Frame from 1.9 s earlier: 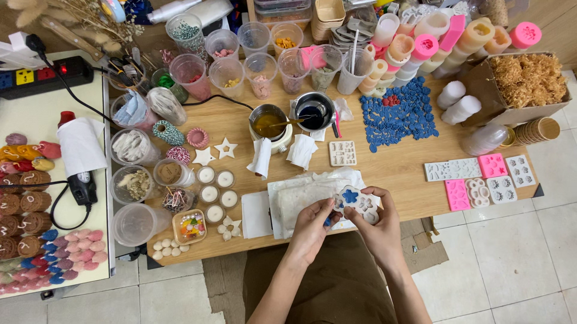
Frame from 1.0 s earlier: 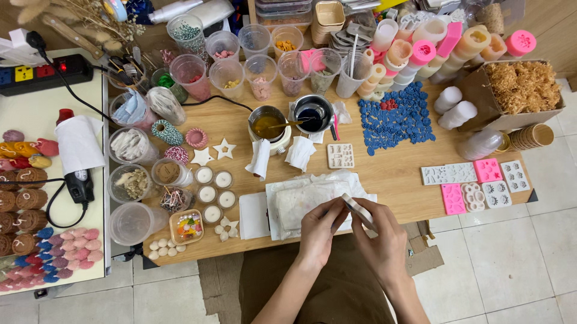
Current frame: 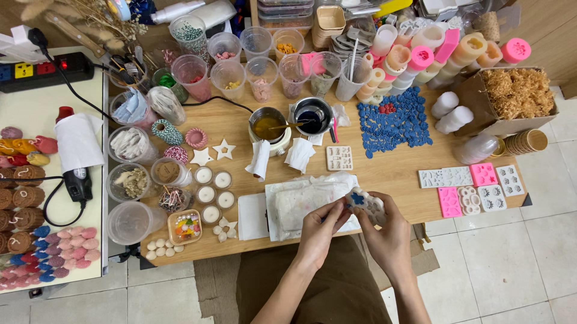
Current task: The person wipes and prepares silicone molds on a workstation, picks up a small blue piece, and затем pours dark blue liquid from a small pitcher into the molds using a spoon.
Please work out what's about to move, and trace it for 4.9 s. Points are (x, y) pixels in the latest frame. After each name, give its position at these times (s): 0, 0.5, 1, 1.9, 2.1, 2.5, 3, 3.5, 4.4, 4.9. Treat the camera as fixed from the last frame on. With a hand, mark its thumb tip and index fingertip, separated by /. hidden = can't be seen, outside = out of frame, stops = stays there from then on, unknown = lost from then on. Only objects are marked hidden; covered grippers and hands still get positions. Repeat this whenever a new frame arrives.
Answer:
white flower silicone mold: (366, 205) (364, 206) (369, 208) (367, 202) (361, 202) (358, 192) (354, 175) (345, 213) (340, 223) (342, 223)
small blue wax piece: hidden hidden (328, 223) (255, 71) (238, 50) hidden hidden hidden hidden hidden
blue wax flower: (357, 199) (355, 200) (363, 200) (364, 194) (362, 190) (358, 181) (352, 168) (340, 203) (339, 211) (341, 212)
left hand: (338, 205)/(347, 200) (339, 206)/(345, 199) (336, 207)/(340, 206) (239, 47)/(253, 50) (215, 23)/(240, 24) (233, 8)/(256, 14) (328, 113)/(330, 117) (338, 193)/(338, 197) (327, 200)/(335, 204) (328, 203)/(334, 206)
right hand: (359, 210)/(368, 196) (358, 212)/(368, 197) (360, 215)/(369, 199) (362, 202)/(370, 189) (356, 198)/(362, 185) (356, 195)/(360, 184) (364, 174)/(361, 165) (351, 202)/(349, 201) (353, 204)/(340, 208) (356, 205)/(342, 208)

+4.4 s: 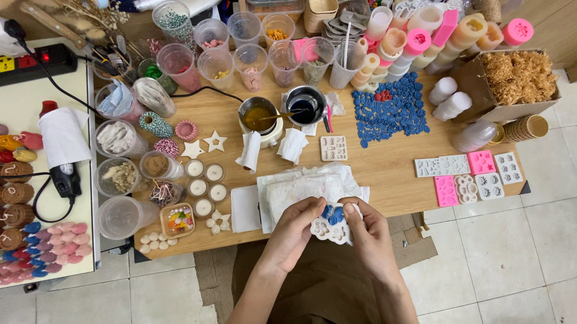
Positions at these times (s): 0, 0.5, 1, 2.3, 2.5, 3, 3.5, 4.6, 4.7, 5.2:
white flower silicone mold: (334, 226) (336, 227) (337, 227) (344, 202) (346, 203) (353, 205) (346, 207) (344, 206) (343, 202) (332, 191)
blue wax flower: (333, 214) (335, 215) (335, 217) (328, 207) (327, 206) (318, 207) hidden (314, 210) (311, 208) hidden
small blue wax piece: hidden hidden hidden hidden hidden hidden (345, 201) (352, 212) (351, 210) (330, 203)
left hand: (321, 204)/(329, 207) (321, 207)/(327, 209) (324, 206)/(333, 211) (326, 200)/(335, 185) (319, 201)/(335, 187) (328, 199)/(339, 192) (325, 198)/(337, 199) (339, 207)/(337, 203) (334, 201)/(333, 199) (310, 198)/(322, 189)
right hand: (347, 207)/(334, 211) (350, 208)/(336, 211) (348, 209)/(338, 210) (338, 199)/(339, 195) (339, 199)/(340, 197) (348, 198)/(347, 198) (361, 198)/(354, 200) (356, 210)/(357, 216) (357, 207)/(355, 212) (338, 207)/(343, 201)

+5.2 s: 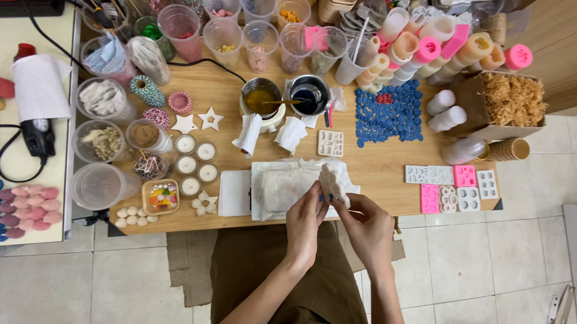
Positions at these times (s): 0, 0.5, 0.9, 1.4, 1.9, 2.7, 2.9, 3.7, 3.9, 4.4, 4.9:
white flower silicone mold: (334, 186) (339, 192) (341, 197) (344, 201) (344, 201) (344, 202) (344, 203) (361, 188) (382, 191) (427, 202) (428, 199)
small blue wax piece: (330, 198) (332, 203) (334, 208) (337, 213) (335, 213) hidden hidden (310, 204) (303, 204) (287, 204) (292, 207)
left hand: (312, 190)/(322, 183) (332, 198)/(342, 200) (333, 205)/(343, 204) (333, 201)/(347, 211) (332, 199)/(346, 213) (341, 210)/(348, 211) (340, 211)/(347, 216) (314, 191)/(329, 194) (307, 194)/(318, 195) (292, 192)/(300, 196) (296, 195)/(305, 199)
right hand: (339, 203)/(343, 197) (341, 207)/(339, 202) (345, 210)/(341, 208) (345, 209)/(342, 211) (344, 212)/(342, 212) (347, 211)/(344, 211) (347, 212)/(341, 211) (371, 204)/(367, 204) (390, 203)/(383, 204) (428, 207)/(421, 207) (426, 208)/(426, 210)

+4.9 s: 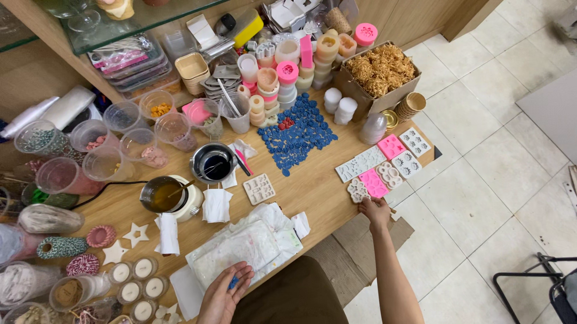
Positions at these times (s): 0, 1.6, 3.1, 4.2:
wooden-handled pot of yellow wax: (164, 195) (164, 195) (155, 199) (51, 262)
steel pitcher of dark blue wax: (213, 164) (213, 164) (207, 163) (158, 192)
white paper tissue: (168, 234) (168, 234) (161, 227) (70, 299)
white paper tissue: (216, 205) (216, 205) (205, 207) (166, 237)
left hand: (230, 269)/(244, 265) (90, 83)/(94, 94) (164, 221)/(176, 234) (67, 302)/(90, 320)
right hand: (365, 195)/(369, 196) (314, 180)/(320, 172) (207, 199)/(200, 197) (174, 237)/(166, 232)

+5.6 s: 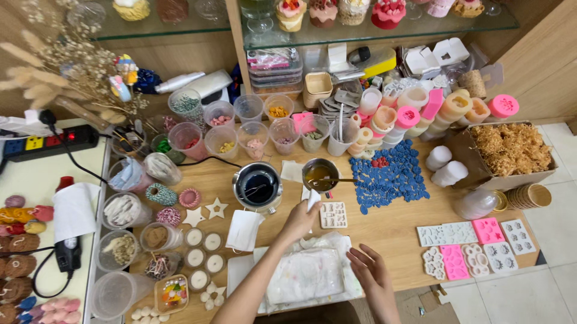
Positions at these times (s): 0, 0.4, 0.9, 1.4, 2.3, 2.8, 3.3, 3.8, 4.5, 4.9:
wooden-handled pot of yellow wax: (320, 176) (305, 166) (300, 165) stops
white paper tissue: (312, 200) (309, 191) (297, 189) (295, 190) (299, 200) (312, 250) (285, 287) (297, 285) (304, 279) (311, 286)
left hand: (320, 202)/(317, 206) (310, 188)/(306, 196) (307, 187)/(295, 193) (302, 189)/(295, 198) (296, 205)/(298, 211) (297, 258)/(290, 253) (273, 294)/(263, 260) (285, 279)/(277, 286) (294, 278)/(292, 283) (302, 287)/(298, 286)
right hand: (361, 262)/(361, 245) (391, 276)/(387, 265) (388, 267)/(382, 260) (401, 275)/(392, 276) (308, 195)/(307, 197) (327, 227)/(319, 230) (302, 276)/(294, 279) (309, 279)/(313, 279) (307, 282)/(311, 289) (323, 283)/(322, 288)

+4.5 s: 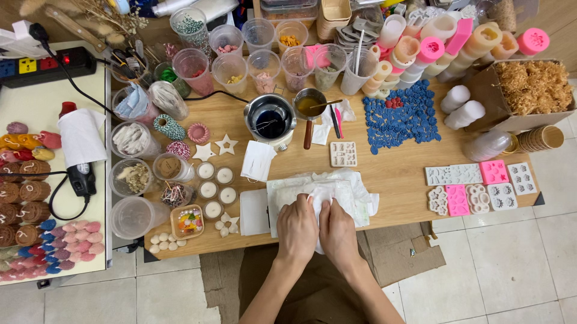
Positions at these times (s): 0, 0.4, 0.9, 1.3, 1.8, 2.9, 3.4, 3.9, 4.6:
white paper tissue: (320, 202) (326, 208) (332, 201) (333, 205) (337, 220) (331, 228) (333, 228) (332, 225) (321, 156)
left hand: (311, 200)/(308, 205) (319, 207)/(315, 207) (332, 208)/(325, 211) (332, 210)/(328, 217) (337, 210)/(329, 212) (311, 215)/(319, 216) (320, 226)/(327, 225) (320, 221)/(323, 211) (288, 175)/(282, 173)
right hand: (323, 204)/(326, 212) (339, 204)/(336, 210) (338, 207)/(336, 213) (339, 207)/(339, 212) (344, 213)/(337, 215) (351, 222)/(351, 217) (344, 225)/(340, 210) (343, 217)/(341, 217) (330, 148)/(330, 148)

